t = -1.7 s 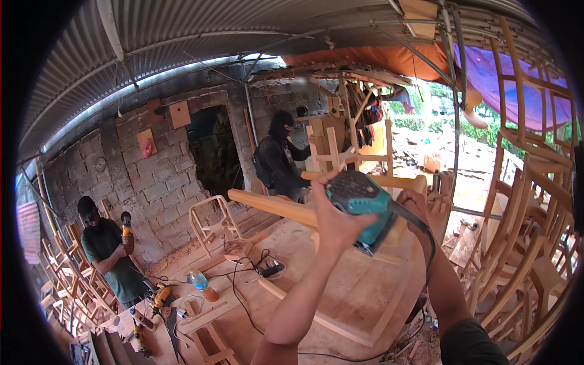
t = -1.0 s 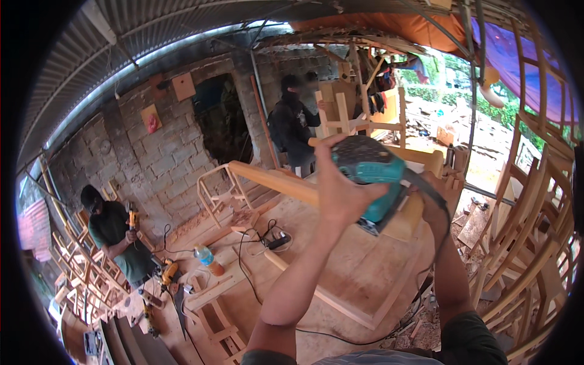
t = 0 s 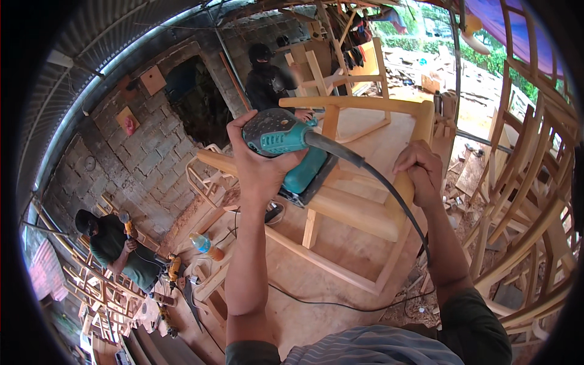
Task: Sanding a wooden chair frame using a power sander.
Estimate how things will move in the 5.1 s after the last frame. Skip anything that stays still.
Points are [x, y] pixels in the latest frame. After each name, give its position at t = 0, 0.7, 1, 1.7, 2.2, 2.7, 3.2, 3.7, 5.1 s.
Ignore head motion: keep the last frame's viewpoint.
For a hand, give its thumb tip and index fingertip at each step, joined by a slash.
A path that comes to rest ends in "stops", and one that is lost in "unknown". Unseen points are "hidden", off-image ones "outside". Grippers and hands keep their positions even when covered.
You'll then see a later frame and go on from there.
teal corded power sander: [292, 151] [257, 147] [312, 156] [317, 175] [335, 179] [249, 156] [283, 169] [297, 152] [313, 176]
wooden chair frame: [330, 178] [340, 184] [356, 182] [371, 178] [368, 176] [353, 179] [338, 180] [342, 178] [371, 175]
left hand: [310, 147]/[259, 114] [269, 140]/[229, 119] [331, 151]/[277, 115] [337, 168]/[273, 131] [355, 174]/[285, 133] [261, 146]/[218, 130] [302, 171]/[244, 134] [313, 148]/[275, 113] [335, 168]/[272, 129]
right hand: [411, 169]/[406, 172] [402, 172]/[400, 174] [398, 174]/[399, 174] [390, 175]/[393, 176] [391, 173]/[392, 173] [394, 173]/[396, 172] [402, 172]/[401, 172] [403, 179]/[401, 178] [387, 178]/[394, 180]

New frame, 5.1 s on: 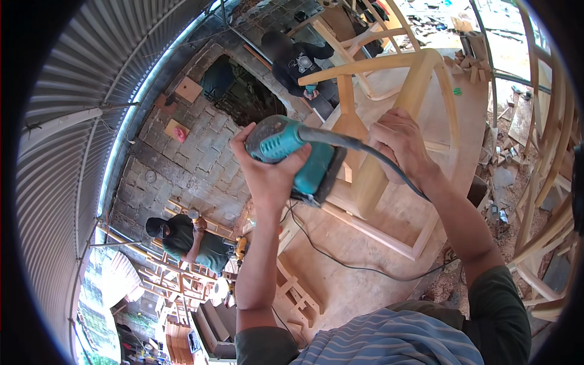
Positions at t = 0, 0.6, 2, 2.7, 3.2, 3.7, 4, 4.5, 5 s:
teal corded power sander: [294, 155] [263, 132] [270, 141] [253, 153] [252, 153] [287, 154] [248, 151] [280, 144] [263, 136]
wooden chair frame: [356, 141] [345, 141] [351, 133] [332, 150] [322, 157] [332, 159] [328, 155] [333, 147] [344, 140]
left hand: [309, 144]/[254, 125] [265, 125]/[235, 118] [281, 131]/[247, 116] [256, 144]/[222, 141] [260, 144]/[225, 140] [301, 154]/[248, 131] [254, 141]/[222, 140] [288, 138]/[246, 123] [269, 126]/[240, 117]
right hand: [375, 141]/[381, 143] [391, 142]/[390, 141] [385, 152]/[387, 148] [393, 139]/[389, 136] [400, 132]/[395, 131] [404, 131]/[398, 128] [398, 132]/[394, 131] [396, 138]/[392, 135] [394, 141]/[389, 140]

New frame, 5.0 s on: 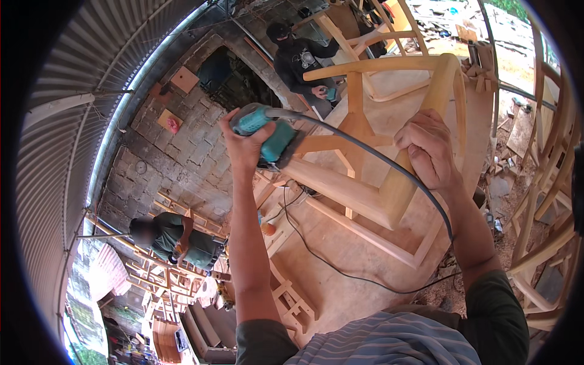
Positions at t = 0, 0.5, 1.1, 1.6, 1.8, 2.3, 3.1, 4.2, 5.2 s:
teal corded power sander: [265, 133] [269, 132] [254, 178] [279, 134] [269, 167] [328, 125] [307, 196] [325, 301] [336, 312]
wooden chair frame: [360, 143] [362, 142] [360, 143] [350, 153] [354, 152] [358, 166] [360, 154] [338, 147] [346, 160]
left hand: [273, 123]/[239, 110] [277, 125]/[255, 103] [257, 172]/[217, 160] [288, 125]/[245, 110] [282, 156]/[232, 143] [337, 118]/[293, 89] [328, 178]/[253, 153] [333, 297]/[305, 296] [344, 313]/[319, 309]
right hand: [415, 149]/[411, 148] [405, 154]/[406, 151] [405, 152]/[407, 150] [416, 147]/[412, 144] [417, 145]/[413, 143] [410, 143]/[408, 143] [410, 139]/[408, 140] [317, 139]/[288, 114] [363, 270]/[358, 267]

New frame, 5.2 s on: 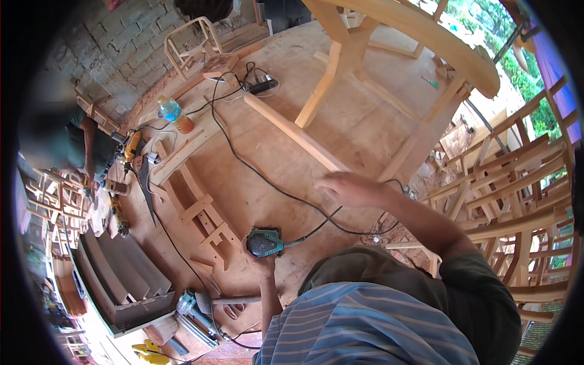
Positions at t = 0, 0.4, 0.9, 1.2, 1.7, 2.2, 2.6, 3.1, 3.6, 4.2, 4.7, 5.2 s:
teal corded power sander: [265, 243] [258, 235] [271, 216] [287, 210] [309, 227] [295, 225] [299, 225] [300, 225] [289, 196] [243, 187] [240, 201] [258, 206]
left hand: [275, 245]/[245, 237] [258, 245]/[246, 227] [262, 226]/[246, 205] [280, 218]/[253, 196] [271, 235]/[250, 228] [296, 237]/[275, 225] [306, 232]/[286, 219] [305, 230]/[285, 218] [276, 223]/[291, 211] [334, 242]/[337, 228] [296, 260]/[287, 244] [300, 236]/[300, 220]
right hand: [325, 193]/[318, 189] [377, 223]/[372, 205] [371, 231]/[370, 228] [371, 226]/[369, 220] [337, 231]/[334, 204] [304, 239]/[299, 213] [308, 236]/[305, 208] [314, 229]/[307, 205] [322, 187]/[306, 174] [259, 194]/[252, 172] [260, 213]/[257, 192] [353, 204]/[356, 184]

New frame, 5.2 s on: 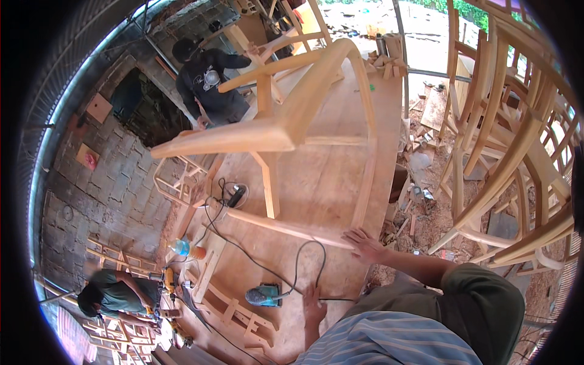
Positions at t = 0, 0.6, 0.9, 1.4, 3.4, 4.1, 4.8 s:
wooden chair frame: [278, 141] [278, 141] [268, 134] [268, 140] [274, 137] [272, 152] [275, 143]
left hand: [325, 299]/[318, 287] [269, 270]/[258, 253] [290, 180]/[270, 146] [237, 146]/[247, 147] [171, 158]/[173, 152] [253, 154]/[232, 154] [251, 186]/[232, 174]
right hand: [351, 253]/[343, 237] [334, 182]/[332, 147] [288, 166]/[271, 126] [336, 76]/[325, 68] [362, 44]/[347, 37] [343, 29]/[340, 23] [336, 24]/[330, 27]

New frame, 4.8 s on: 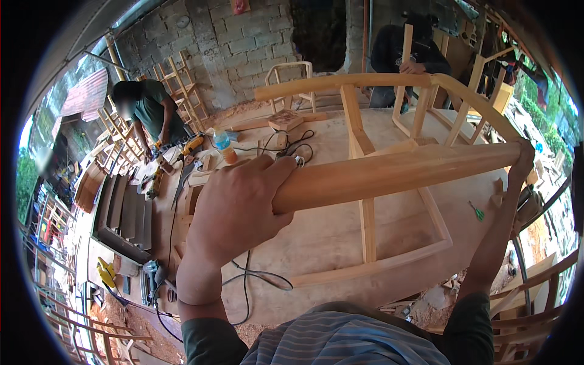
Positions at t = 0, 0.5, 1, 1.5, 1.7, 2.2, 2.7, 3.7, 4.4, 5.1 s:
teal corded power sander: [229, 243] [229, 243] [229, 243] [229, 243] [229, 243] [229, 243] [229, 243] [226, 240] [283, 276] [335, 275]
wooden chair frame: [374, 160] [359, 151] [352, 166] [363, 155] [362, 153] [362, 159] [357, 176] stops
left hand: [287, 201]/[282, 173] [238, 168]/[248, 136] [231, 181]/[242, 135] [214, 175]/[217, 133] [212, 173]/[213, 130] [212, 174]/[208, 132] [207, 220]/[180, 197] [232, 232]/[224, 226] [281, 280]/[279, 260] [298, 279]/[295, 250]
right hand: [524, 144]/[518, 138] [514, 138]/[512, 130] [495, 172]/[503, 160] [366, 277]/[374, 261] [381, 272]/[386, 256] [414, 256]/[422, 243] [341, 287]/[352, 265] [232, 265]/[242, 241] [274, 293]/[296, 264] [333, 280]/[359, 264]

